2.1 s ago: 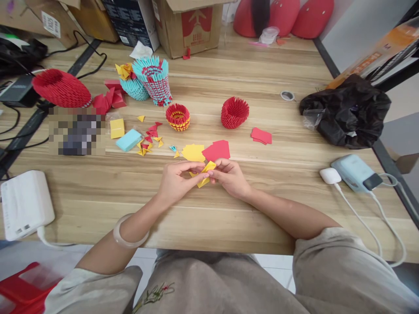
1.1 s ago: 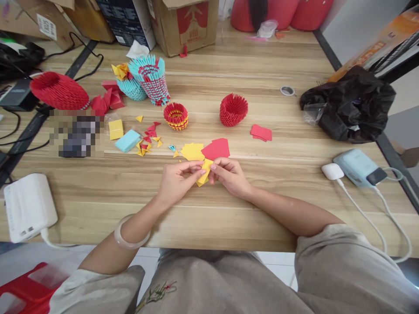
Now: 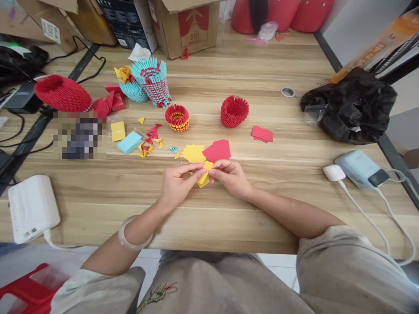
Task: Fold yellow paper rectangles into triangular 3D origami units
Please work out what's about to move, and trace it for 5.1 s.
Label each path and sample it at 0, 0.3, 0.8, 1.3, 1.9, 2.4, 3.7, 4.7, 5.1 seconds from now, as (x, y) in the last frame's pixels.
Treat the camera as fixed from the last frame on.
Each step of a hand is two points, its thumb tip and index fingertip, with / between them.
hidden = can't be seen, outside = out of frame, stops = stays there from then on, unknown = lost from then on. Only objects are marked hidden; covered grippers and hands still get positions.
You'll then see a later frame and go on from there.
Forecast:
right hand: (210, 172)/(210, 172) (212, 168)/(211, 170) (212, 168)/(214, 172) (212, 168)/(213, 172) (210, 170)/(213, 173) (206, 178)/(207, 181) (209, 173)/(206, 170) (211, 171)/(211, 171) (211, 171)/(211, 171)

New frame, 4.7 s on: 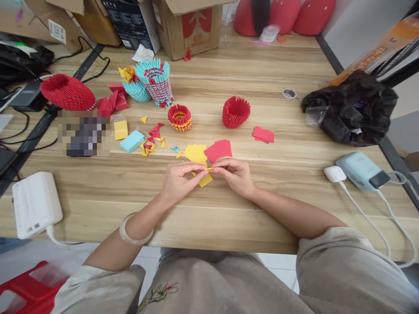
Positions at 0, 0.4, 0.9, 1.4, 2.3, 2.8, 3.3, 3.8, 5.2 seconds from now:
small yellow origami paper: (209, 169) (210, 170) (210, 171) (209, 175) (204, 175) (199, 175) (199, 175) (207, 173) (207, 169)
right hand: (213, 170)/(213, 170) (213, 170)/(213, 170) (212, 170)/(214, 171) (210, 174)/(215, 174) (212, 171)/(211, 171) (213, 179)/(203, 177) (212, 179)/(201, 178) (208, 172)/(207, 175) (211, 174)/(210, 173)

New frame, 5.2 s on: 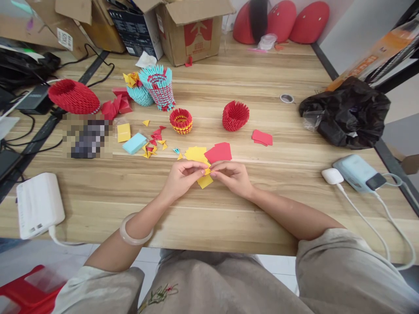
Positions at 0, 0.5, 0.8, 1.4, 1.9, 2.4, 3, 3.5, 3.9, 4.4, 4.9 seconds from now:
small yellow origami paper: (208, 171) (210, 170) (209, 171) (204, 167) (210, 170) (211, 170) (210, 173) (210, 176) (210, 176) (209, 177) (210, 180)
left hand: (208, 171)/(208, 168) (210, 173)/(213, 168) (212, 174)/(213, 169) (201, 171)/(191, 169) (204, 174)/(206, 173) (209, 176)/(210, 172) (204, 170)/(200, 166) (207, 174)/(211, 174) (205, 172)/(210, 172) (205, 173)/(210, 174) (207, 176)/(211, 178)
right hand: (212, 175)/(210, 175) (212, 171)/(214, 172) (212, 170)/(214, 173) (217, 163)/(213, 164) (210, 174)/(212, 178) (211, 172)/(213, 179) (211, 173)/(213, 178) (212, 172)/(214, 173) (213, 171)/(212, 169) (211, 174)/(211, 172) (209, 173)/(211, 175)

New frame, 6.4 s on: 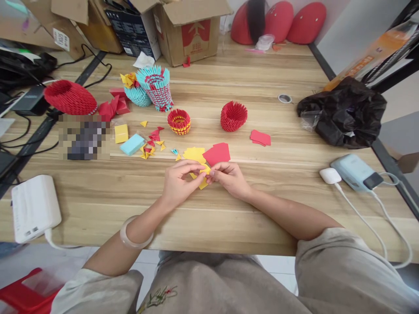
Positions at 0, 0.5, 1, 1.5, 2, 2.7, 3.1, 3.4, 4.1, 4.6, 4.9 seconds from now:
left hand: (205, 172)/(207, 169) (205, 173)/(206, 169) (208, 174)/(206, 168) (207, 174)/(206, 168) (208, 174)/(206, 169) (206, 172)/(206, 169) (207, 172)/(207, 170) (208, 172)/(205, 168) (204, 169)/(199, 165) stops
right hand: (210, 172)/(210, 175) (209, 172)/(210, 174) (212, 179)/(207, 180) (210, 173)/(209, 173) (211, 175)/(211, 176) (209, 176)/(208, 172) (209, 171)/(208, 172) (211, 177)/(207, 178) (204, 171)/(205, 172) (206, 170)/(206, 166) (207, 169)/(209, 166)

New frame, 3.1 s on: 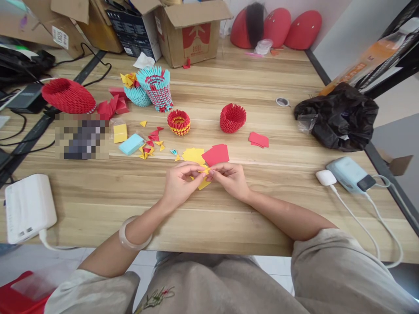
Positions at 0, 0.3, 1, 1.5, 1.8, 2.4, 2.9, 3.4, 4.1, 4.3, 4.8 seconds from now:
small yellow origami paper: (206, 172) (206, 173) (200, 167) (201, 169) (203, 169) (202, 172) (204, 171) (209, 175) (206, 177) (209, 181) (209, 180)
left hand: (206, 173)/(206, 171) (207, 173)/(204, 169) (203, 170)/(199, 166) (204, 171)/(201, 165) (206, 174)/(201, 167) (203, 173)/(199, 168) (207, 176)/(206, 173) (210, 178)/(211, 175) (208, 179)/(210, 175) (207, 182)/(209, 185) (205, 186)/(207, 187)
right hand: (208, 172)/(207, 173) (210, 178)/(206, 178) (204, 172)/(204, 173) (205, 171)/(205, 167) (207, 170)/(208, 167) (201, 179)/(204, 171) (204, 178)/(205, 177) (210, 175)/(211, 176) (208, 178)/(209, 176) (210, 179)/(210, 178) (208, 182)/(208, 180)

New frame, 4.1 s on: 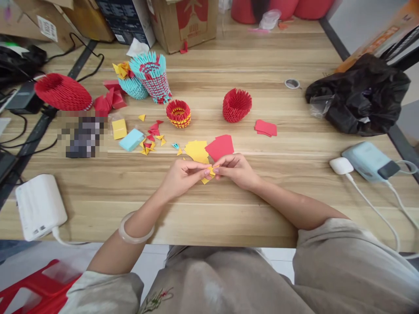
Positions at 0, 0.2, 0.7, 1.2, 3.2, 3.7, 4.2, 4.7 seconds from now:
small yellow origami paper: (211, 172) (214, 176) (214, 175) (212, 177) (188, 152) (184, 151) (183, 149) (190, 149)
left hand: (213, 175)/(214, 170) (212, 177)/(214, 180) (210, 182)/(212, 182) (215, 181)/(208, 177) (188, 153)/(191, 152) (186, 152)/(186, 148) (186, 151)/(185, 146) (188, 155)/(190, 152)
right hand: (213, 173)/(213, 171) (215, 174)/(215, 173) (213, 177)/(213, 175) (214, 177)/(212, 174) (346, 151)/(366, 124) (182, 152)/(187, 156) (181, 156)/(186, 155) (193, 154)/(193, 156)

